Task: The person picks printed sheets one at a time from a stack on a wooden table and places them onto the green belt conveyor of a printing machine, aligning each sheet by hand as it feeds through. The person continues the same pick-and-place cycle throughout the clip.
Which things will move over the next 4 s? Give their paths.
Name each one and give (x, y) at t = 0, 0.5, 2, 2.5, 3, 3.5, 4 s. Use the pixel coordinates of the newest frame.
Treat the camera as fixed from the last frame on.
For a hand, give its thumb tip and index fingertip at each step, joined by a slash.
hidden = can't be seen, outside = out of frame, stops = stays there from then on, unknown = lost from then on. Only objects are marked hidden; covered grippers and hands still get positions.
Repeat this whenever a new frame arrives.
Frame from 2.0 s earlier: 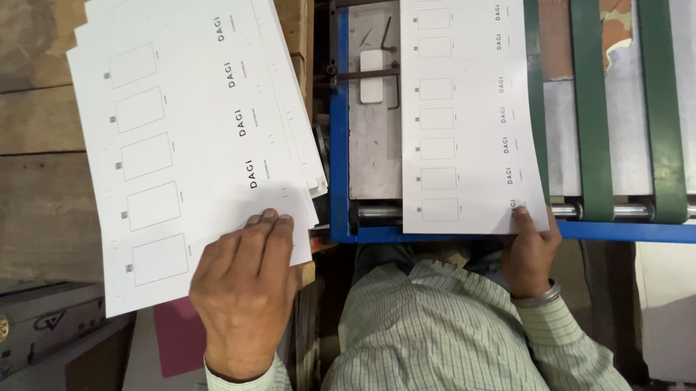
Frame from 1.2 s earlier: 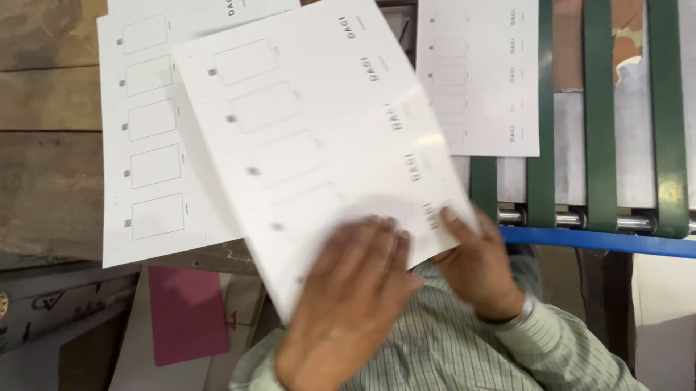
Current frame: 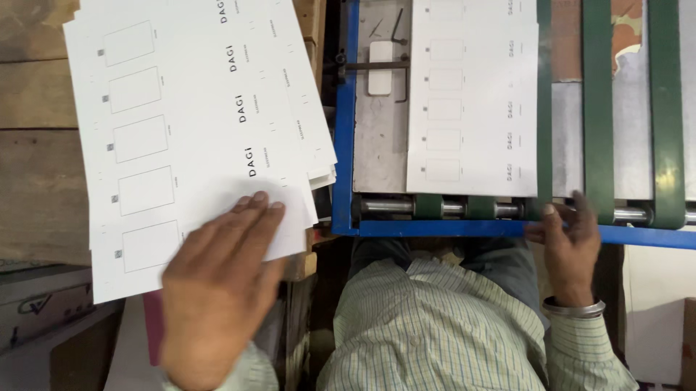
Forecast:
white DAGI printed sheet: (190, 136) (297, 158) (474, 78) (474, 78) (474, 78) hidden hidden
white DAGI printed sheet: hidden (132, 132) (171, 129) (417, 114) (475, 138) (464, 95) hidden
white DAGI printed sheet: hidden hidden (275, 191) (199, 128) (189, 133) (246, 142) (471, 95)
white DAGI printed sheet: hidden hidden hidden hidden hidden (110, 145) (183, 110)
left hand: (277, 245)/(269, 210) (425, 279)/(408, 236) (238, 228)/(232, 183) (330, 239)/(303, 201) (288, 221)/(280, 203) (336, 233)/(337, 203) (297, 214)/(271, 178)
right hand: (543, 208)/(563, 189) (441, 218)/(410, 201) (481, 208)/(465, 188) (500, 169)/(496, 160) (525, 201)/(523, 192) (470, 221)/(441, 205) (526, 167)/(526, 143)

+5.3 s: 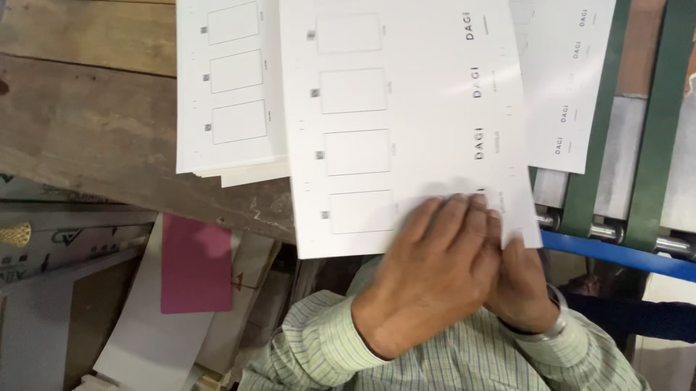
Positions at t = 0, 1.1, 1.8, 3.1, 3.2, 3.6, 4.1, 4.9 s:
white DAGI printed sheet: (402, 98) (526, 132) (539, 50) hidden hidden hidden hidden hidden
white DAGI printed sheet: (232, 65) (274, 39) (363, 74) (535, 100) (535, 89) (546, 54) stops
white DAGI printed sheet: hidden hidden (210, 42) (273, 44) (275, 45) (279, 44) (288, 53) (546, 78)
left hand: (476, 252)/(475, 214) (330, 147)/(314, 129) (402, 212)/(405, 172) (317, 161)/(314, 141) (319, 163)/(316, 138) (311, 166)/(314, 153) (335, 154)/(330, 137) (313, 191)/(316, 164)
right hand: (506, 221)/(473, 194) (557, 203)/(553, 196) (502, 222)/(472, 195) (540, 166)/(537, 156) (546, 159)/(534, 153) (538, 200)/(520, 192) (523, 190)/(505, 183) (559, 140)/(563, 132)

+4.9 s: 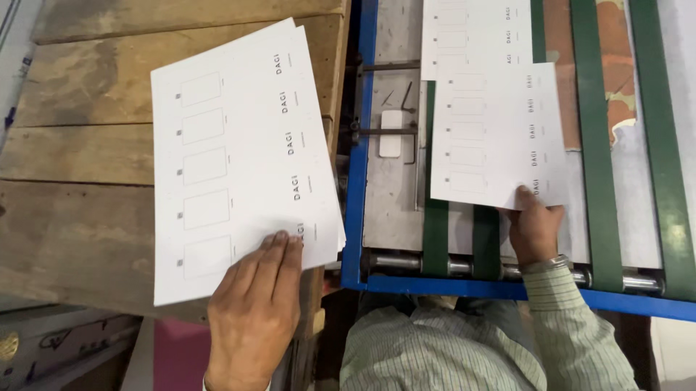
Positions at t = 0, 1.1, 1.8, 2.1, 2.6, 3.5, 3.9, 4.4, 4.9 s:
white DAGI printed sheet: (495, 136) (477, 21) hidden hidden hidden hidden hidden hidden hidden
white DAGI printed sheet: (239, 163) (478, 123) (486, 120) (486, 120) (486, 120) hidden hidden hidden hidden
white DAGI printed sheet: hidden (240, 162) (226, 168) (372, 185) (505, 187) (485, 135) (485, 135) hidden hidden
white DAGI printed sheet: hidden hidden hidden (217, 161) (238, 174) (353, 185) (498, 160) (482, 198) (476, 151)
white DAGI printed sheet: hidden hidden hidden hidden hidden (202, 162) (239, 154) (242, 173) (293, 187)
left hand: (293, 271)/(292, 246) (336, 283)/(312, 245) (244, 278)/(250, 245) (425, 310)/(412, 261) (314, 272)/(315, 246) (429, 301)/(419, 253) (311, 249)/(306, 217) (300, 270)/(307, 246) (323, 286)/(326, 262)
right hand: (522, 185)/(525, 176) (514, 198)/(513, 187) (497, 216)/(479, 212) (454, 277)/(433, 241) (535, 249)/(537, 235) (467, 296)/(434, 255) (538, 230)/(533, 211) (526, 264)/(520, 252) (482, 288)/(457, 261)

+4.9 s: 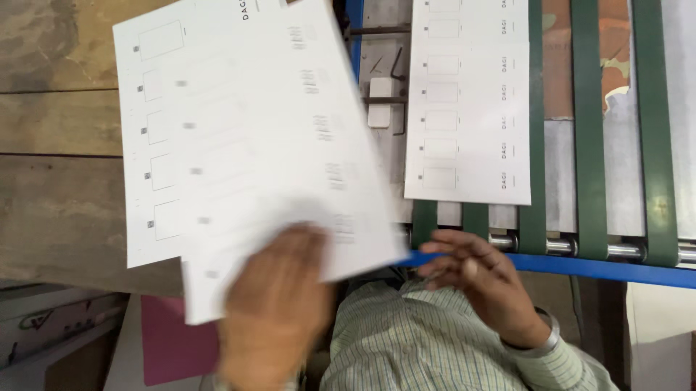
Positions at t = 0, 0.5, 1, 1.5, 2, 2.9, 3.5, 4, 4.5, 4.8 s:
white DAGI printed sheet: (277, 157) (486, 136) (469, 185) (468, 135) hidden hidden hidden hidden hidden hidden
white DAGI printed sheet: (152, 136) (217, 123) (217, 144) (247, 159) (456, 122) (470, 159) (492, 105) (492, 105) hidden hidden
white DAGI printed sheet: hidden hidden hidden (138, 138) (138, 138) (221, 146) (366, 162) (495, 170) (471, 158) (468, 133)
white DAGI printed sheet: hidden hidden hidden hidden hidden hidden (200, 131) (217, 127) (222, 144) (236, 150)
left hand: (311, 260)/(313, 235) (301, 225)/(282, 187) (286, 243)/(282, 217) (301, 265)/(304, 227) (334, 247)/(312, 206) (278, 253)/(274, 221) (436, 299)/(431, 249) (304, 240)/(281, 206) (290, 256)/(286, 224) (292, 250)/(298, 212)
right hand: (470, 259)/(446, 234) (516, 209)/(522, 188) (501, 251)/(504, 234) (480, 256)/(455, 239) (498, 210)/(493, 194) (513, 235)/(496, 235) (459, 276)/(432, 238) (534, 235)/(536, 218) (515, 224)/(505, 215) (476, 243)/(455, 232)

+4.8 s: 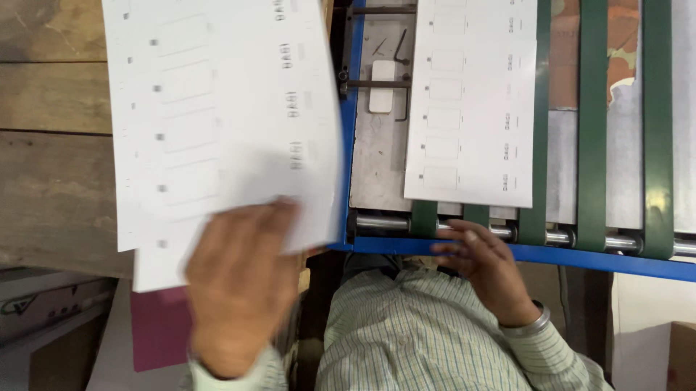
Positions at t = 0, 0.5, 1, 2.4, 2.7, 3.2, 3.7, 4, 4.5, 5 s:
white DAGI printed sheet: (234, 130) (439, 117) (474, 181) (485, 59) hidden hidden hidden hidden hidden hidden
white DAGI printed sheet: (124, 114) (124, 114) (216, 118) (500, 184) (478, 185) (483, 144) (552, 98) (552, 98) (552, 98) hidden
white DAGI printed sheet: hidden hidden hidden (221, 92) (216, 95) (218, 94) (215, 104) (346, 135) (488, 139) (466, 131)
white DAGI printed sheet: hidden hidden hidden hidden hidden hidden hidden (188, 115) (216, 109) (207, 157)
left hand: (290, 237)/(299, 198) (352, 241)/(329, 198) (287, 229)/(293, 212) (287, 188)/(287, 168) (278, 189)/(283, 183) (277, 202)/(282, 186) (265, 204)/(267, 182) (409, 267)/(412, 231) (272, 220)/(270, 194) (266, 285)/(261, 267)
right hand: (474, 234)/(453, 222) (499, 201)/(501, 179) (514, 248)/(517, 234) (516, 225)/(519, 208) (491, 214)/(488, 205) (494, 176)/(483, 172) (460, 209)/(443, 195) (424, 217)/(399, 195) (521, 194)/(521, 185) (502, 189)/(494, 185)

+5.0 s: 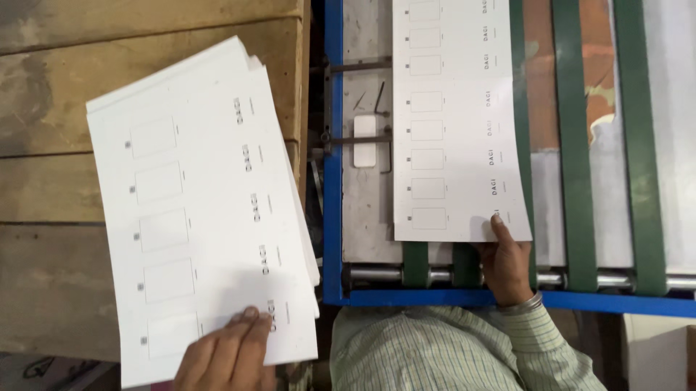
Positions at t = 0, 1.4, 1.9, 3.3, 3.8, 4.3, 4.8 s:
white DAGI printed sheet: (457, 161) (454, 31) hidden hidden hidden hidden hidden
white DAGI printed sheet: (201, 228) (489, 168) (464, 131) (453, 20) hidden hidden hidden
white DAGI printed sheet: hidden (211, 214) (211, 228) (458, 159) (454, 109) (454, 109) hidden
white DAGI printed sheet: hidden hidden hidden (228, 228) (218, 217) (447, 134) (458, 170)
white DAGI printed sheet: hidden hidden hidden hidden hidden (220, 210) (228, 222)
left hand: (269, 342)/(263, 323) (296, 317)/(291, 295) (300, 329)/(295, 311) (307, 321)/(307, 302) (298, 312)/(302, 280) (321, 320)/(300, 280) (296, 317)/(300, 294)
right hand: (496, 219)/(489, 213) (521, 211)/(528, 203) (491, 184)/(480, 182) (497, 201)/(498, 201) (450, 249)/(426, 229) (503, 192)/(499, 187) (499, 213)/(499, 211)

